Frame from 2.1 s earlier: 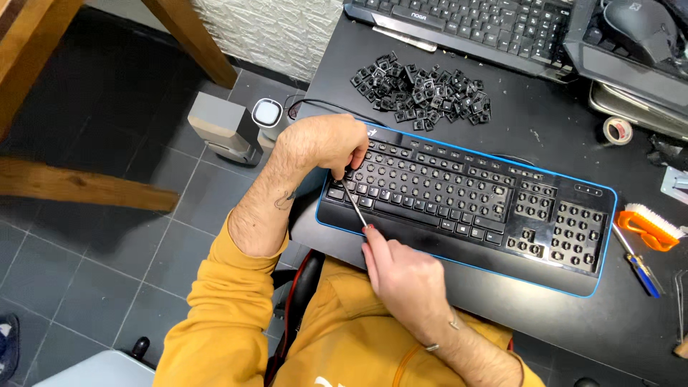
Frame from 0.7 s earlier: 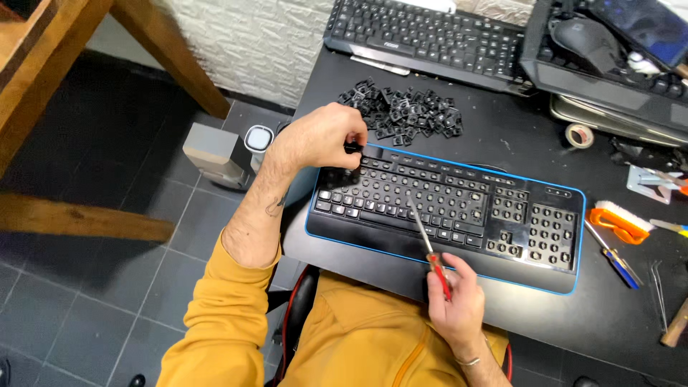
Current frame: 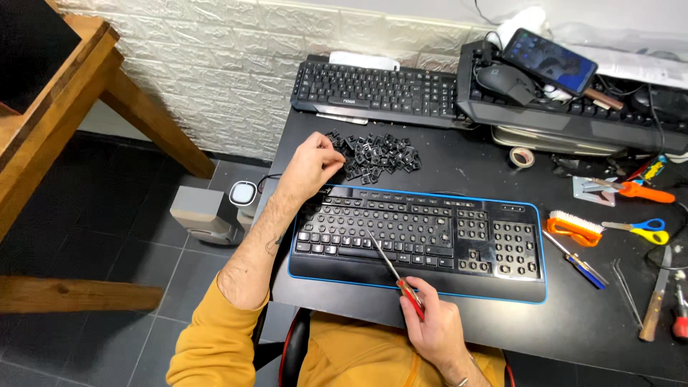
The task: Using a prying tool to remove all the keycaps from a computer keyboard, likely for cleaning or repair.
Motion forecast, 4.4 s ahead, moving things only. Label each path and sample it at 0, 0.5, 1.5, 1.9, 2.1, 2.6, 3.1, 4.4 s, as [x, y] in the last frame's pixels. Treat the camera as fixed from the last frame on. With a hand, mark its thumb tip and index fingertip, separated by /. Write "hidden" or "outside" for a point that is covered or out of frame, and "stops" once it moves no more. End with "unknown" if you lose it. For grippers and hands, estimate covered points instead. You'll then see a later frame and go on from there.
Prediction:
red-handled screwdriver: [399, 279] [398, 278] [401, 279] [419, 275] [451, 270] [519, 300] [493, 288] [484, 292]
left hand: [341, 163]/[343, 161] [334, 154]/[335, 155] [329, 160]/[334, 159] [363, 182]/[344, 190] [350, 189]/[374, 185] [428, 275]/[444, 254] [438, 283]/[440, 263] [434, 251]/[453, 232]
right hand: [405, 301]/[410, 280] [406, 301]/[410, 279] [407, 301]/[414, 279] [425, 297]/[434, 283] [458, 293]/[467, 280] [538, 306]/[535, 302] [500, 291]/[506, 286] [498, 302]/[492, 297]

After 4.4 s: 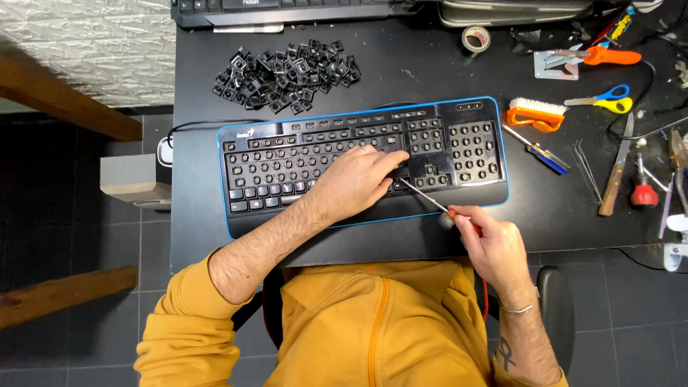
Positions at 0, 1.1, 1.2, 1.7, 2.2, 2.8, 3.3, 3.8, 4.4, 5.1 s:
red-handled screwdriver: [445, 211] [456, 199] [456, 197] [455, 197] [454, 198] [449, 198] [440, 210] [422, 218] [416, 211] [415, 216]
long black keycap: [399, 171] [331, 109] [301, 89] [267, 83] [267, 84] [270, 82] stops
left hand: [388, 180]/[405, 154] [339, 117]/[344, 97] [306, 99]/[312, 74] [267, 86]/[268, 76] [269, 81]/[272, 80] [271, 83]/[273, 82] [338, 139]/[344, 135] [374, 191]/[376, 185] [374, 190]/[377, 180] [373, 190]/[377, 179]
right hand: [459, 218]/[453, 214] [466, 210]/[467, 199] [467, 208]/[467, 196] [465, 208]/[467, 197] [464, 208]/[465, 197] [460, 209]/[461, 198] [443, 218]/[445, 212] [429, 224]/[429, 220] [426, 220]/[427, 214] [421, 223]/[427, 220]

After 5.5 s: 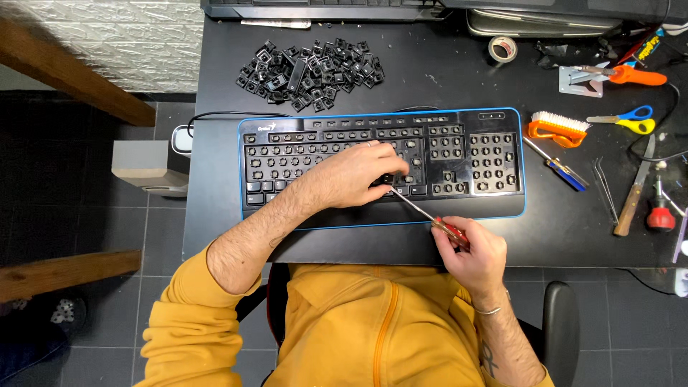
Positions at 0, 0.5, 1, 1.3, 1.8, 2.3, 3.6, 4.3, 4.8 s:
left hand: [388, 189]/[399, 177] [357, 132]/[364, 133] [299, 73]/[308, 75] [324, 94]/[334, 95] [377, 188]/[382, 187] [376, 192]/[388, 194] [376, 189]/[375, 179] [293, 84]/[309, 88] [296, 83]/[313, 75]
right hand: [437, 228]/[444, 222] [436, 229]/[445, 222] [436, 228]/[445, 221] [440, 229]/[451, 219] [441, 238]/[442, 231] [432, 230]/[436, 225] stops

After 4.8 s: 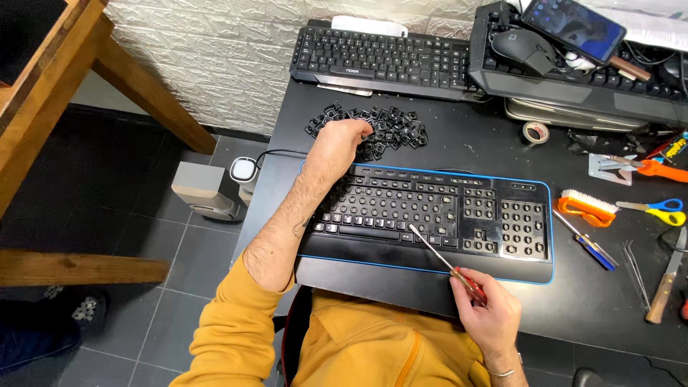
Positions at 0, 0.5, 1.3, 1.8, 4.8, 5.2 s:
left hand: [355, 136]/[369, 132] [392, 176]/[398, 180] [397, 235]/[407, 241] [401, 237]/[410, 233] [402, 164]/[415, 163] [394, 224]/[408, 225]
right hand: [455, 280]/[462, 274] [457, 284]/[469, 275] [456, 280]/[453, 279] [445, 276]/[447, 270] outside [496, 289]/[499, 292]

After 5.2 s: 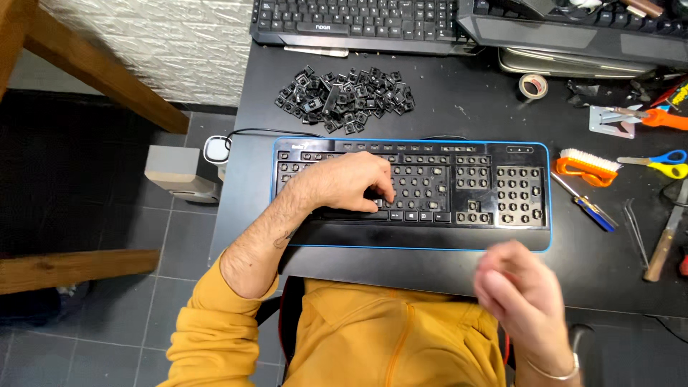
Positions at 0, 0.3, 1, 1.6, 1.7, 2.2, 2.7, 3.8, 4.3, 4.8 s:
red-handled screwdriver: hidden [450, 252] [414, 239] [407, 236] [406, 235] [405, 237] [407, 237] [412, 231] [424, 236] [413, 245]
small black keycap: [380, 203] [380, 203] [375, 204] [372, 204] [373, 204] [370, 202] [367, 202] [315, 94] hidden hidden
left hand: [374, 205]/[390, 204] [371, 218]/[383, 210] [371, 221]/[378, 209] [369, 215]/[379, 208] [369, 215]/[378, 208] [372, 214]/[376, 210] [366, 212]/[379, 211] [304, 96]/[317, 95] [357, 147]/[358, 149] [354, 214]/[370, 209]
right hand: [483, 273]/[487, 276] [457, 268]/[449, 250] [427, 255]/[417, 240] [419, 251]/[407, 235] [420, 251]/[407, 236] [417, 250]/[406, 236] [417, 249]/[408, 235] [423, 248]/[415, 233] [427, 249]/[433, 239] [421, 259]/[417, 247]

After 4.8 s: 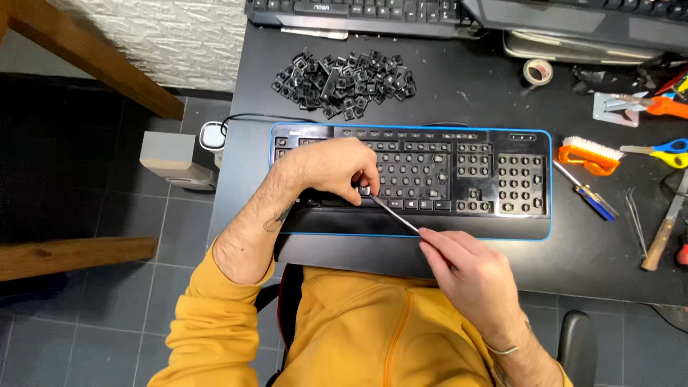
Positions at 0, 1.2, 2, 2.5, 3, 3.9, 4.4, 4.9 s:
red-handled screwdriver: [418, 231] [408, 232] [405, 233] [406, 233] [405, 234] [402, 237] [391, 230] [393, 236]
small black keycap: [364, 190] [365, 190] [366, 189] [323, 86] hidden hidden hidden hidden
left hand: [358, 200]/[374, 196] [358, 205]/[373, 188] [364, 202]/[369, 190] [332, 99]/[321, 94] [324, 77]/[335, 70] [343, 202]/[360, 195] stops
right hand: [426, 245]/[423, 233] [412, 245]/[408, 237] [412, 245]/[410, 231] [412, 246]/[411, 233] [411, 247]/[410, 233] [411, 247]/[405, 237] [398, 240]/[395, 231] [398, 250]/[400, 237]

